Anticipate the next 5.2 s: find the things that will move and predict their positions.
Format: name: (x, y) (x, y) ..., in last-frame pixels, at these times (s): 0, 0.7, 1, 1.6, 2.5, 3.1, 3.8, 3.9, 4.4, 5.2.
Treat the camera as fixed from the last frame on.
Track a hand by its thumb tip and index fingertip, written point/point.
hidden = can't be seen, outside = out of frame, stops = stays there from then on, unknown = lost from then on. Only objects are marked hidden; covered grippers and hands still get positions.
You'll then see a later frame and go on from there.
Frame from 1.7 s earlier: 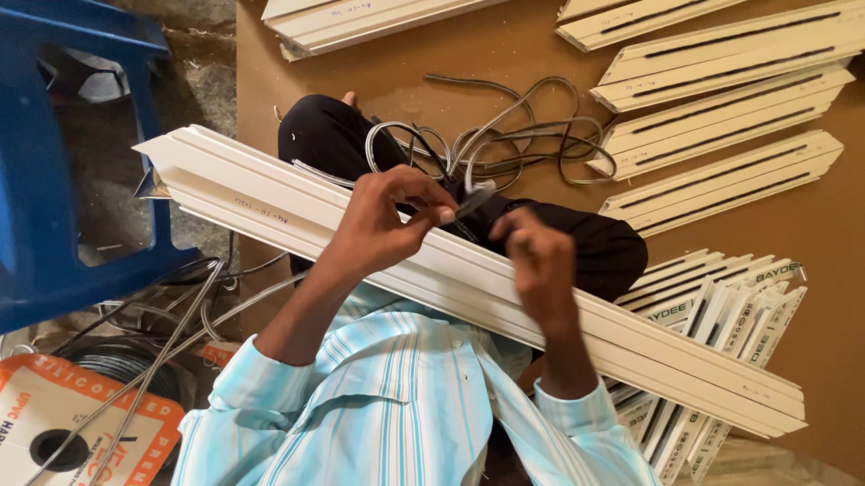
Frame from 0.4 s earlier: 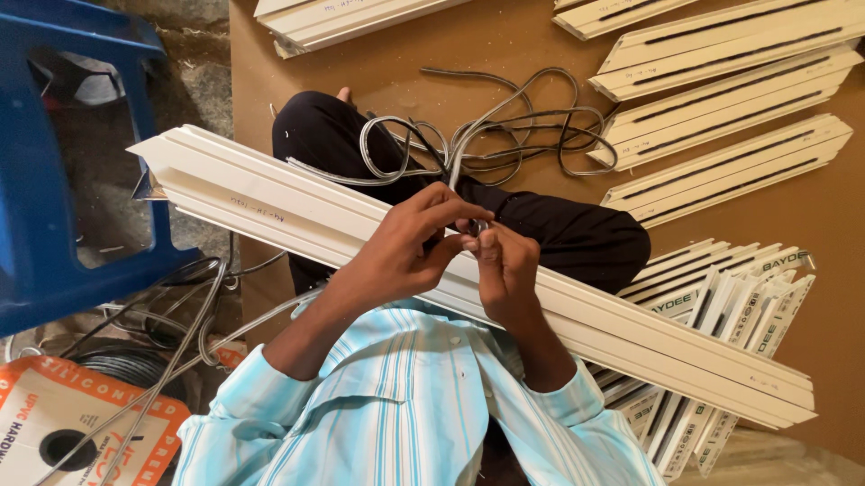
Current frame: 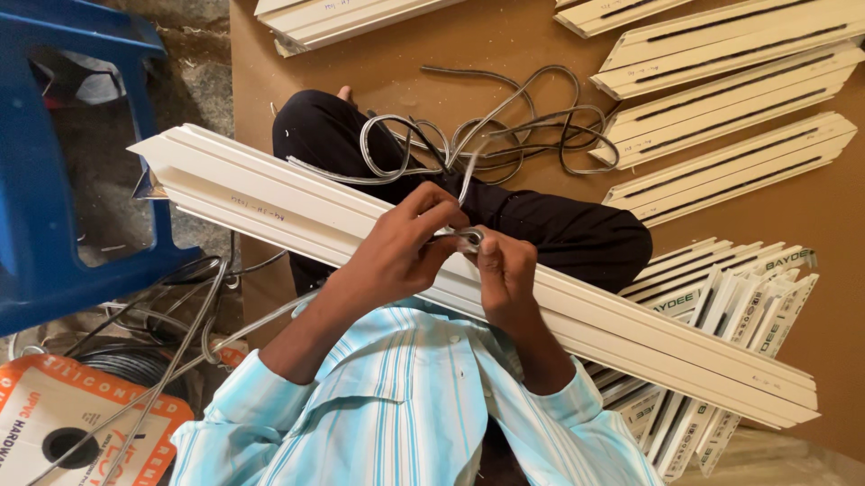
small flat metal blade: hidden (484, 239) (476, 235) (787, 291) (521, 228) (840, 113) (740, 135) (695, 148) (507, 237) (689, 189)
grey and black weatherstrip strands: (468, 236) (470, 235) (462, 237) (193, 179) (478, 225) (559, 175) (412, 207) (427, 204) (462, 236) (480, 225)
left hand: (457, 246)/(459, 230) (453, 245)/(444, 273) (445, 245)/(435, 274) (200, 135)/(202, 187) (456, 234)/(487, 236) (395, 239)/(388, 241) (387, 227)/(374, 259) (404, 226)/(385, 255) (444, 242)/(418, 259) (435, 238)/(402, 264)
right hand: (486, 234)/(468, 250) (511, 246)/(492, 263) (454, 269)/(465, 266) (710, 270)/(719, 308) (469, 245)/(464, 222) (764, 109)/(773, 113) (679, 125)/(770, 88) (620, 143)/(700, 104) (456, 254)/(453, 210) (540, 200)/(548, 211)

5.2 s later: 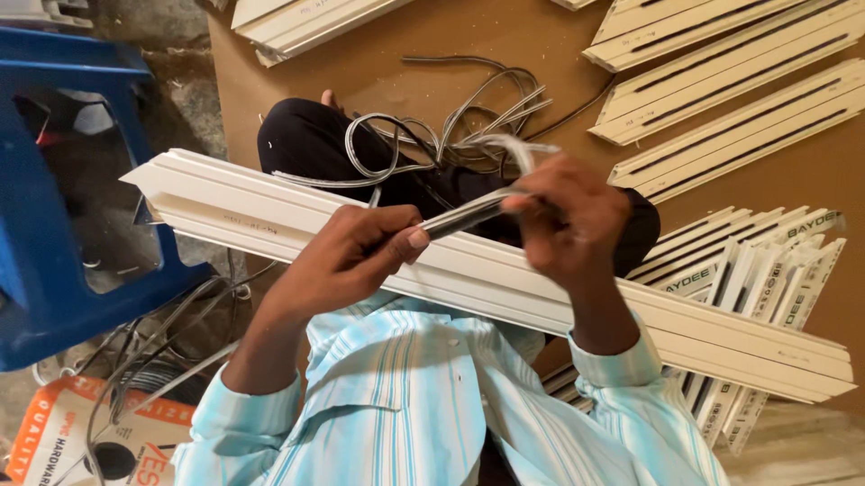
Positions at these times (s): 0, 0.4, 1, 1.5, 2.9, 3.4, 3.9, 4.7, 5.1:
small flat metal blade: (682, 158) (779, 123) (682, 158) (699, 178) (566, 182) (565, 184) (562, 189) (611, 166) (683, 144)
grey and black weatherstrip strands: (466, 216) (547, 194) (494, 212) (542, 192) (500, 234) (464, 211) (452, 211) (488, 184) (514, 187)
left hand: (423, 233)/(395, 261) (392, 267)/(365, 298) (366, 265)/(350, 293) (460, 237)/(445, 266) (494, 304)/(483, 301) (417, 289)/(412, 294) (378, 270)/(367, 291) (399, 202)/(405, 229) (387, 227)/(393, 245)
right hand: (524, 186)/(534, 195) (740, 103)/(743, 111) (636, 150)/(657, 154) (662, 162)/(680, 168) (545, 182)/(561, 185) (542, 182)/(557, 187) (537, 183)/(555, 188) (584, 162)/(600, 163) (648, 144)/(664, 143)

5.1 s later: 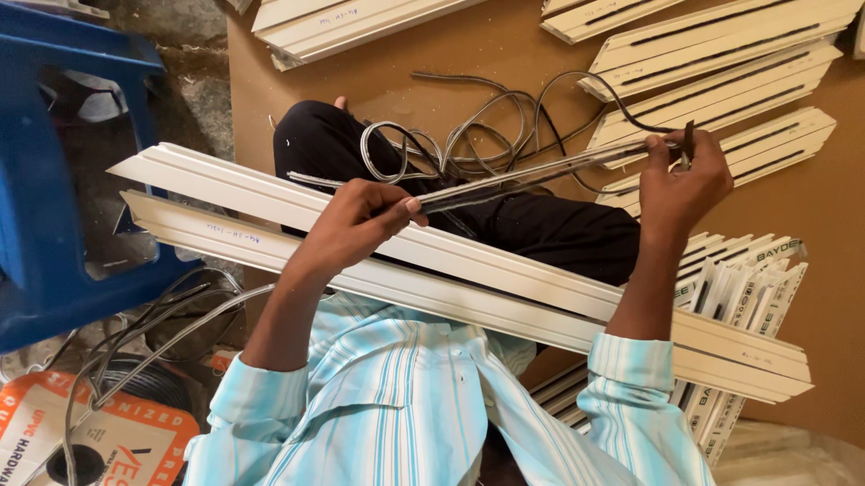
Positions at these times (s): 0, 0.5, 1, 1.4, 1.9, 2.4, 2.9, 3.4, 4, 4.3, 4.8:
small flat metal blade: (687, 144) (687, 142) (684, 148) (665, 149) (636, 151) (704, 152) (695, 160) (694, 164) (694, 167) (683, 168) (635, 174)
grey and black weatherstrip strands: (534, 174) (515, 183) (497, 160) (493, 192) (501, 170) (500, 178) (487, 184) (483, 189) (486, 194) (482, 195) (461, 201)
left hand: (417, 200)/(418, 221) (385, 204)/(387, 203) (368, 196)/(347, 167) (486, 214)/(490, 181) (429, 193)/(443, 178) (364, 207)/(372, 199) (333, 210)/(336, 204) (326, 220)/(333, 207) (331, 225)/(335, 210) (330, 228)/(335, 209) (313, 229)/(315, 219)
right hand: (654, 144)/(670, 143) (648, 144)/(663, 145) (639, 139)/(657, 142) (499, 181)/(516, 178) (569, 146)/(586, 148) (632, 142)/(649, 152) (631, 148)/(651, 153) (632, 153)/(650, 156) (632, 156)/(652, 161) (623, 163)/(641, 164) (592, 171)/(607, 168)

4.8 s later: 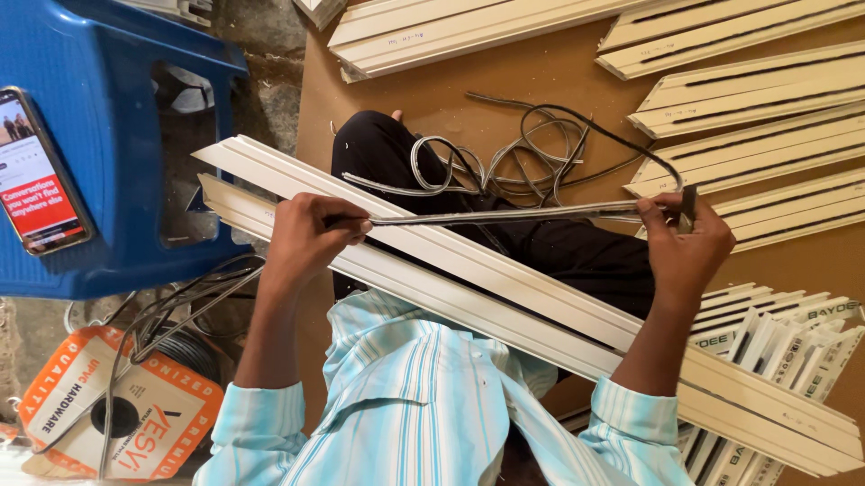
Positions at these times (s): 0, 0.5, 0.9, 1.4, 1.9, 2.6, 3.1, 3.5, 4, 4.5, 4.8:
small flat metal blade: (687, 208) (677, 218) hidden hidden hidden hidden (484, 268) (482, 277) hidden hidden hidden
grey and black weatherstrip strands: (507, 215) (514, 189) (481, 197) (488, 233) (493, 253) (506, 267) (510, 263) (497, 263) (488, 271) (480, 280) (487, 290)
left hand: (365, 223)/(367, 214) (394, 200)/(393, 193) (460, 207)/(452, 192) (475, 240)/(459, 229) (473, 260)/(461, 237) (482, 275)/(471, 253) (485, 282)/(480, 257) (483, 300)/(496, 252) (468, 308)/(501, 279) (470, 307)/(484, 281) (479, 301)/(465, 297)
right hand: (642, 200)/(657, 200) (629, 208)/(688, 178) (561, 246)/(550, 271) (491, 238)/(471, 258) (484, 258)/(488, 277) (495, 272)/(482, 288) (501, 270)/(483, 288) (495, 278)/(483, 303) (479, 293)/(472, 317) (486, 294)/(473, 321) (501, 290)/(478, 316)

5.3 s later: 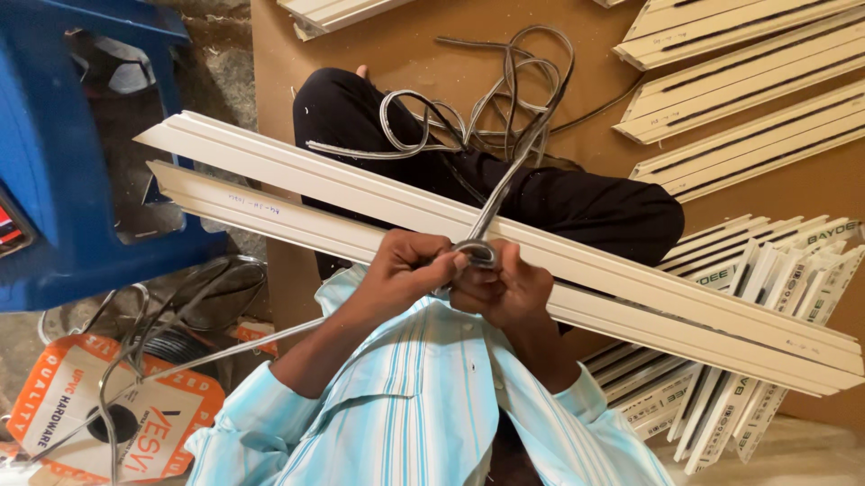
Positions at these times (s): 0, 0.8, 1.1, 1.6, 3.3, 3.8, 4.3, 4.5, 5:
small flat metal blade: hidden hidden (807, 297) (527, 220) (661, 41) (520, 90) (565, 65) (584, 55) (562, 40)
grey and black weatherstrip strands: (473, 250) (260, 231) (348, 217) (412, 198) (607, 66) (483, 92) (467, 108) stops
left hand: (459, 262)/(431, 287) (214, 199)/(238, 214) (302, 207)/(311, 232) (402, 188)/(400, 228) unknown
right hand: (512, 254)/(491, 281) (666, 315)/(668, 338) (724, 313)/(747, 335) (474, 258)/(493, 214) (633, 35)/(632, 51) (506, 94)/(516, 94) (505, 82)/(519, 89) (558, 36)/(570, 72) (546, 24)/(546, 36)

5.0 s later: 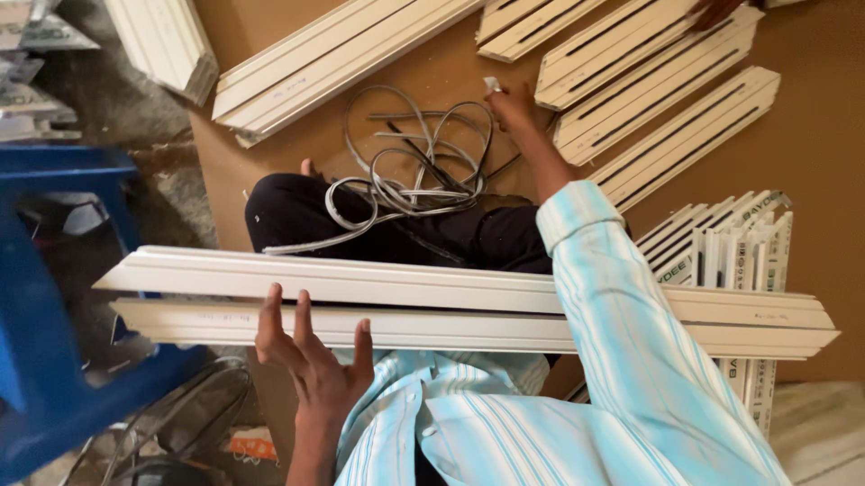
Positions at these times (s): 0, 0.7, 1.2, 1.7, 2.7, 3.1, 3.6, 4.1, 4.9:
long white mitred PVC profile: (470, 288) (469, 287) (529, 309) (564, 327) (594, 324) (612, 322) (637, 332) (644, 332) (581, 313)
long white mitred PVC profile: (466, 331) (467, 326) (510, 342) (545, 354) (572, 348) (585, 340) (601, 355) (612, 358) (562, 341)
small flat metal blade: (492, 85) (513, 106) stops
left hand: (360, 320)/(302, 295) (448, 351)/(415, 282) (427, 326)/(471, 273) (457, 348)/(493, 281) (477, 344)/(539, 291) (472, 317)/(525, 270) (519, 349)/(530, 276) (515, 301)/(508, 262) (518, 237)/(515, 218)
right hand: (474, 76)/(477, 86) (534, 108)/(536, 90) (651, 228)/(674, 209) (706, 321)/(736, 316) (599, 347)/(608, 290) (597, 329)/(599, 279) (547, 351)/(592, 289) (528, 354)/(586, 285) (577, 343)/(632, 308)

